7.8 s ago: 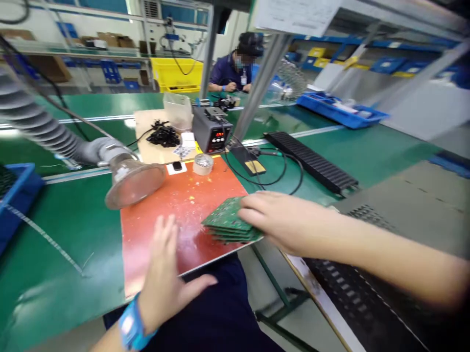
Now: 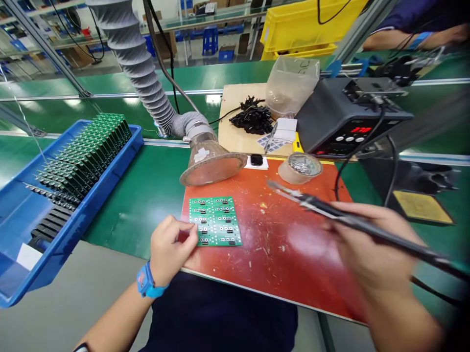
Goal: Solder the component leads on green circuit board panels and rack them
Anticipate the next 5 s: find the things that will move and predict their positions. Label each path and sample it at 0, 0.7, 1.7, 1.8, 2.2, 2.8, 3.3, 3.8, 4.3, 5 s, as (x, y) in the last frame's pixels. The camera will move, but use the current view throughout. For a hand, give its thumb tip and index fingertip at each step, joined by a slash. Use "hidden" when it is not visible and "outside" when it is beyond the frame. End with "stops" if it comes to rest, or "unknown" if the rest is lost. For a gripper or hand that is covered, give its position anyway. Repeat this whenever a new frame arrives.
black and green soldering iron: (360, 225) (308, 229) (317, 241) (316, 244) (315, 246) (326, 258) (326, 261) (323, 258) (320, 256) (332, 282)
thin solder wire: (200, 229) (208, 233) (212, 235) (212, 235) (213, 233) (216, 239) (219, 237) (207, 228) (207, 233) (224, 251)
left hand: (193, 226)/(194, 230) (201, 232)/(202, 237) (205, 235)/(206, 240) (205, 236)/(206, 240) (207, 234)/(208, 237) (209, 239)/(209, 245) (212, 238)/(212, 245) (194, 241)/(203, 230) (194, 245)/(203, 236) (214, 262)/(220, 259)
right hand: (314, 218)/(314, 206) (277, 221)/(272, 213) (285, 230)/(281, 222) (282, 233)/(278, 226) (282, 234)/(278, 227) (290, 243)/(283, 236) (292, 250)/(285, 244) unknown

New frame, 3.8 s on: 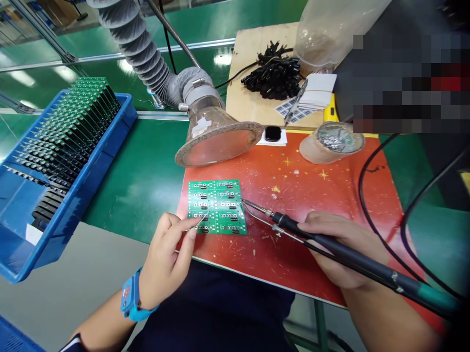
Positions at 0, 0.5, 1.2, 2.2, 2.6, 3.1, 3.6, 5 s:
black and green soldering iron: (350, 258) (346, 254) (359, 287) (361, 297) (362, 301) (359, 303) (342, 257) (300, 228)
thin solder wire: (205, 217) (206, 223) (225, 242) (229, 247) (230, 250) (232, 252) (198, 203) (205, 193)
left hand: (190, 231)/(201, 219) (191, 235)/(200, 226) (212, 254)/(219, 251) (217, 257)/(223, 254) (219, 259)/(225, 258) (225, 260)/(229, 257) (190, 210)/(194, 206) (200, 197)/(203, 197)

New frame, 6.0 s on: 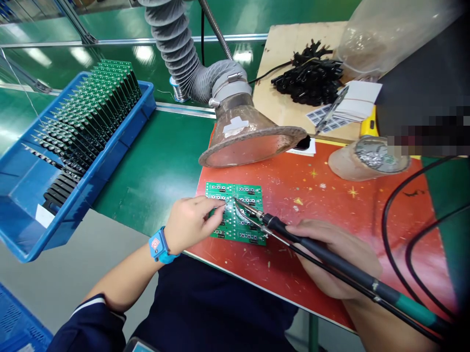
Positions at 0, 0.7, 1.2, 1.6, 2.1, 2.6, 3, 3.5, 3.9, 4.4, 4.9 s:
black and green soldering iron: (342, 264) (341, 269) (340, 270) (339, 271) (338, 273) (341, 283) (342, 287) (347, 299) (351, 307) stops
thin solder wire: (228, 202) (230, 207) (230, 212) (220, 200) (229, 209) (230, 216) (231, 220) (233, 226) (232, 234) (212, 222) (223, 237)
left hand: (222, 207)/(225, 207) (224, 211)/(226, 210) (226, 218)/(226, 217) (209, 216)/(221, 203) (218, 219)/(228, 209) (221, 224)/(231, 215) (223, 230)/(232, 219) (223, 236)/(233, 224) (222, 243)/(232, 231) (202, 236)/(212, 223) (214, 244)/(221, 239)

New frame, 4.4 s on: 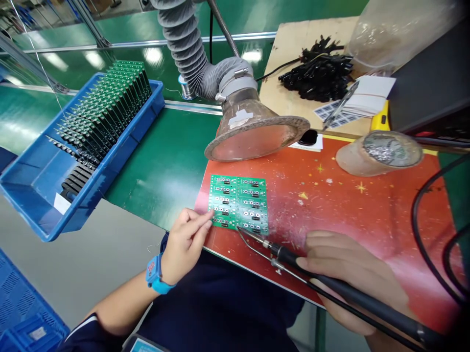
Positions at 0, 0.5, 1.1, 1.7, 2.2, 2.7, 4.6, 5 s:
black and green soldering iron: (349, 291) (349, 288) (348, 291) (349, 287) (350, 283) (340, 289) hidden (327, 281)
thin solder wire: (217, 211) (227, 226) (228, 227) (231, 226) (228, 225) (232, 230) (227, 224) (227, 222)
left hand: (207, 224)/(217, 211) (218, 232)/(225, 228) (220, 233)/(227, 229) (222, 231)/(228, 226) (220, 228)/(220, 230) (226, 232)/(220, 240) (214, 232)/(221, 226) (216, 229)/(224, 222)

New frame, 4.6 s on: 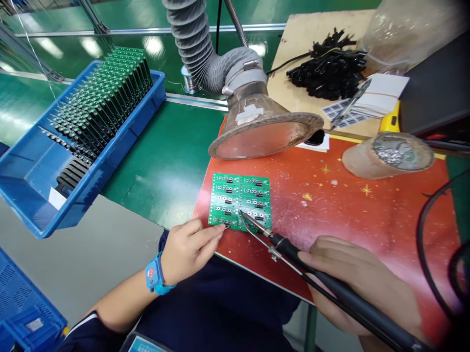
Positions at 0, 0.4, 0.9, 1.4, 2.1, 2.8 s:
black and green soldering iron: hidden (334, 288) (333, 285) (335, 277) (336, 265) (331, 257)
thin solder wire: (229, 225) (229, 222) (232, 216) (231, 209) (228, 191) (233, 195)
left hand: (216, 233)/(223, 226) (218, 230)/(226, 222) (223, 223)/(228, 217) (225, 215)/(227, 210) (221, 205)/(229, 191) (227, 200)/(230, 196)

